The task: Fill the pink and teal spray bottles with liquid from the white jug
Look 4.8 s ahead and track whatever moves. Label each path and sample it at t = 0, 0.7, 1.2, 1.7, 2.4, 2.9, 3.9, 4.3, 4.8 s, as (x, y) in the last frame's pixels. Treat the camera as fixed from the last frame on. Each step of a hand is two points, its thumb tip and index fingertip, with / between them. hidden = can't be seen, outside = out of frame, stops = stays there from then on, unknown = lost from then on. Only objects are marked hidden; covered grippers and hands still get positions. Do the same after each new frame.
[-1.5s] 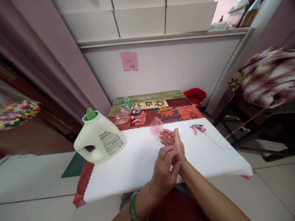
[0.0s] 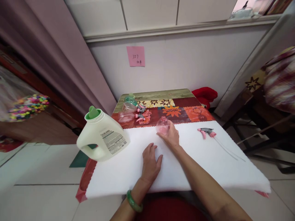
white jug with green spout: (102, 136) (102, 136) (105, 136) (107, 136) (117, 144) (114, 147) (117, 142) (118, 137) (119, 134)
left hand: (159, 155)/(157, 147) (80, 163)/(58, 165) unknown
right hand: (158, 133)/(167, 120) (157, 142)/(164, 125) (139, 138)/(137, 139) (134, 143)/(136, 134) (135, 144)/(133, 136) (136, 143)/(133, 135) (143, 137)/(141, 130) (145, 133)/(142, 127) (145, 132)/(142, 127)

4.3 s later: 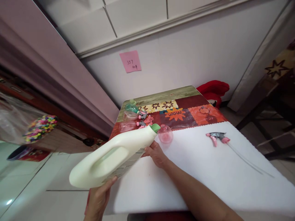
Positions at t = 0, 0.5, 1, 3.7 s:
left hand: (116, 174)/(108, 160) (115, 170)/(104, 155) (115, 168)/(105, 153) unknown

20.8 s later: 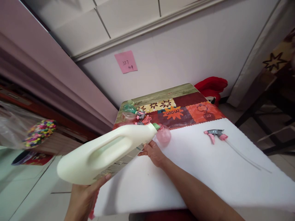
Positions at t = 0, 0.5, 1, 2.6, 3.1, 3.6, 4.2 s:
white jug with green spout: (108, 154) (108, 154) (108, 154) (108, 154) (108, 154) (109, 154) (121, 145)
right hand: (142, 144)/(140, 140) (142, 145)/(140, 141) (142, 145)/(140, 141) (142, 144)/(140, 141) (142, 144)/(140, 140) (142, 144)/(140, 140) (130, 150)/(137, 127)

